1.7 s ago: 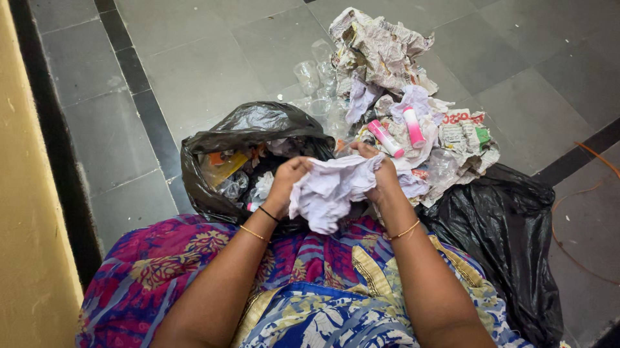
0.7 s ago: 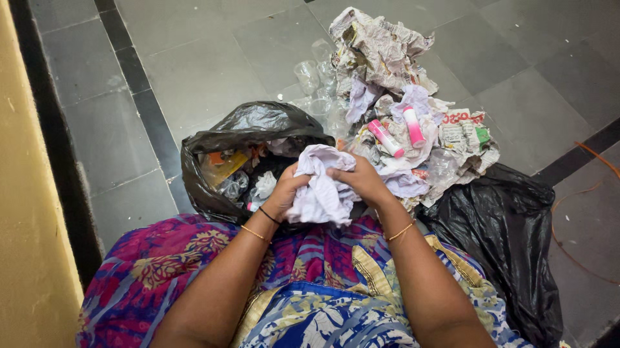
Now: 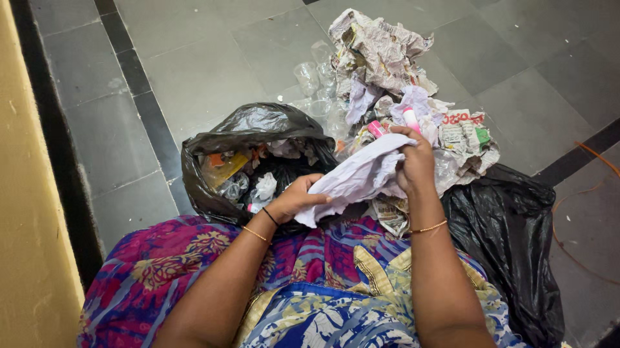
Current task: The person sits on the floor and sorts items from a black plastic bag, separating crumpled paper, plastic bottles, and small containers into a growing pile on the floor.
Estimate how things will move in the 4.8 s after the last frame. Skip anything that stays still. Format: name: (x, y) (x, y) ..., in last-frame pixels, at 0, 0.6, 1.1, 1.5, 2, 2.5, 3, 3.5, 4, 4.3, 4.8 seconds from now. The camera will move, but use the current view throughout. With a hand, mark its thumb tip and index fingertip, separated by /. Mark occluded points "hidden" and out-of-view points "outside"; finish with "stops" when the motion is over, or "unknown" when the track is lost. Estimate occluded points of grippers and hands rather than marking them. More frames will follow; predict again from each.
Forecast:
large crumpled lavender paper: (358, 176) (417, 138) (427, 109) (406, 105) (390, 104) stops
white tissue: (265, 184) (265, 184) (264, 184) (294, 193) (300, 185) (318, 173) (322, 165) (325, 161) (327, 158) stops
left hand: (330, 201)/(335, 190) (317, 180)/(313, 180) (295, 195)/(291, 183) (287, 196)/(285, 188) (289, 189)/(289, 186) (318, 182)/(319, 180) (311, 171)/(324, 178) (300, 160)/(307, 168) (301, 161)/(306, 169) (295, 159)/(303, 164) (291, 156)/(299, 157)
right hand: (396, 145)/(393, 129) (471, 136)/(480, 124) (429, 133)/(440, 121) (379, 155)/(393, 130) (376, 159)/(384, 136) (374, 145)/(378, 136) (329, 168)/(329, 158) (349, 151)/(346, 151) (366, 146)/(361, 146) (349, 160)/(358, 144) (359, 158)/(360, 150)

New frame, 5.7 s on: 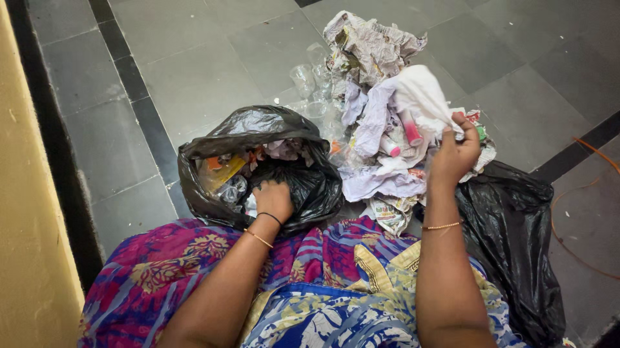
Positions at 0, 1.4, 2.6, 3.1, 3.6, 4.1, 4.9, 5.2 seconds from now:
white tissue: (424, 97) (404, 109) (404, 117) stops
crushed clear plastic cup: hidden hidden (306, 176) (311, 170) (314, 167) (318, 168) (322, 173) (323, 176)
left hand: (284, 198)/(281, 192) (283, 198)/(284, 200) (298, 164)/(288, 156) (299, 164)/(309, 167) (293, 160)/(310, 165) (304, 166)/(312, 164) (315, 177)/(329, 168) (319, 180)/(333, 174)
right hand: (446, 127)/(455, 115) (386, 146)/(391, 134) (317, 172)/(311, 158) (326, 167)/(318, 154) (332, 160)/(322, 151) (335, 157)/(323, 151) (337, 156)/(322, 155) (341, 152)/(323, 156)

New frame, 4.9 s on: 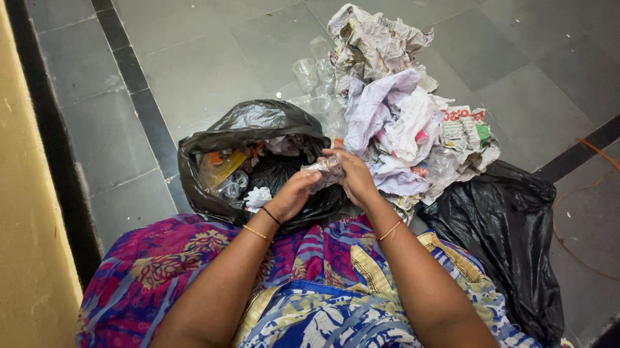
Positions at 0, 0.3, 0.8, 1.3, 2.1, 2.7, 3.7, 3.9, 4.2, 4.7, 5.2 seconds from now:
crushed clear plastic cup: (325, 171) (325, 173) (327, 174) (325, 173) (328, 165) (323, 161) (396, 130) (431, 114) (442, 112) stops
white tissue: (258, 197) (258, 197) (258, 197) (258, 197) (258, 197) (258, 197) (248, 202) (258, 199) (274, 195) (300, 188) (314, 170)
left hand: (318, 175)/(331, 166) (322, 178)/(335, 172) (334, 204)/(338, 181) (336, 207)/(335, 165) (327, 182)/(332, 173) (307, 163)/(318, 163) (277, 190)/(274, 186) (278, 210)/(269, 196) (282, 212)/(274, 199) (301, 192)/(301, 182) (313, 172)/(312, 168)
right hand: (340, 154)/(324, 153) (343, 149)/(325, 153) (344, 151)/(330, 152) (342, 152)/(330, 152) (343, 152)/(338, 145) (331, 164)/(330, 151) (392, 132)/(403, 117) (428, 128)/(446, 115) (435, 131)/(455, 120) (427, 132)/(442, 119) (359, 144)/(358, 135)

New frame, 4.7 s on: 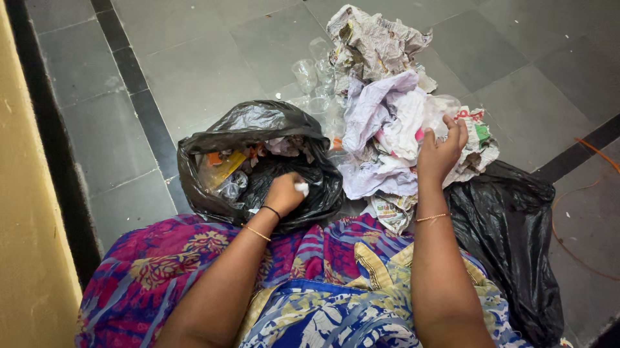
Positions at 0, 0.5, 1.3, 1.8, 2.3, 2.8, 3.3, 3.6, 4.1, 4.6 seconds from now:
white tissue: (301, 188) (315, 170) (316, 165) (316, 158) (320, 162) (319, 167) (322, 162) (328, 158) (356, 139) (406, 117)
left hand: (302, 191)/(302, 182) (314, 171)/(313, 168) (310, 167)/(305, 166) (306, 163)/(293, 167) (317, 175)/(302, 175) (313, 168)/(314, 157) (307, 166)/(297, 164) (302, 161)/(297, 162) (301, 159)/(302, 157) (319, 176)/(319, 173)
right hand: (428, 132)/(443, 119) (360, 143)/(359, 135) (326, 170)/(331, 166) (334, 164)/(333, 159) (321, 174)/(322, 165) (328, 167)/(327, 161) (343, 155)/(342, 151) (356, 148)/(354, 144) (392, 134)/(394, 124) (428, 125)/(435, 115)

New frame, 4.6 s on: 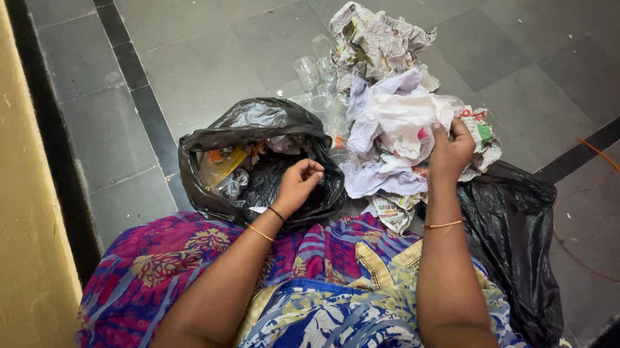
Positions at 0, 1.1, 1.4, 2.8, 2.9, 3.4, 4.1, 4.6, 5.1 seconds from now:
crumpled newspaper piece with yellow patch: hidden hidden hidden (294, 146) (294, 146) (294, 146) (292, 145) (294, 155) (320, 162)
left hand: (321, 175)/(322, 171) (313, 203)/(306, 194) (313, 200)/(313, 193) (275, 149)/(272, 140) (262, 145)/(255, 135) (255, 149)/(240, 150) (245, 145)/(236, 151) (274, 148)/(274, 147) (307, 159)/(313, 157)
right hand: (433, 124)/(441, 114) (383, 151)/(400, 132) (377, 150)/(389, 137) (335, 167)/(342, 153) (338, 162)/(345, 149) (340, 158)/(347, 140) (342, 156)/(344, 144) (335, 158)/(334, 152) (315, 171)/(326, 151)

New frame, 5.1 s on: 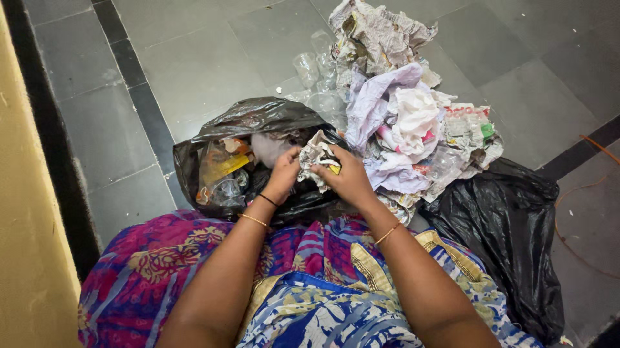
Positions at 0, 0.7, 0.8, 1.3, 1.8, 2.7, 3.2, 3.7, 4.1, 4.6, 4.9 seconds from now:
crumpled newspaper piece with yellow patch: (319, 159) (323, 156) (327, 152) (322, 153) (325, 165) (310, 160) (318, 161) (339, 154) (363, 150) (436, 121) (447, 110)
small crumpled lavender paper: (268, 148) (254, 174) stops
left hand: (306, 157)/(312, 155) (292, 145)/(294, 149) (289, 142)/(291, 149) (312, 164)/(310, 142) (306, 155)/(311, 154) (280, 141)/(290, 138) (299, 147)/(311, 146) (303, 156)/(303, 153) (320, 170)/(317, 162) (315, 164)/(312, 164) (298, 168)/(294, 161)
right hand: (314, 168)/(325, 149) (349, 143)/(349, 153) (348, 145)/(347, 145) (336, 159)/(335, 154) (353, 157)/(342, 156) (333, 151)/(347, 134) (325, 158)/(345, 129) (390, 139)/(389, 122) (421, 130)/(417, 111) (498, 126)/(513, 110) (477, 124)/(504, 110)

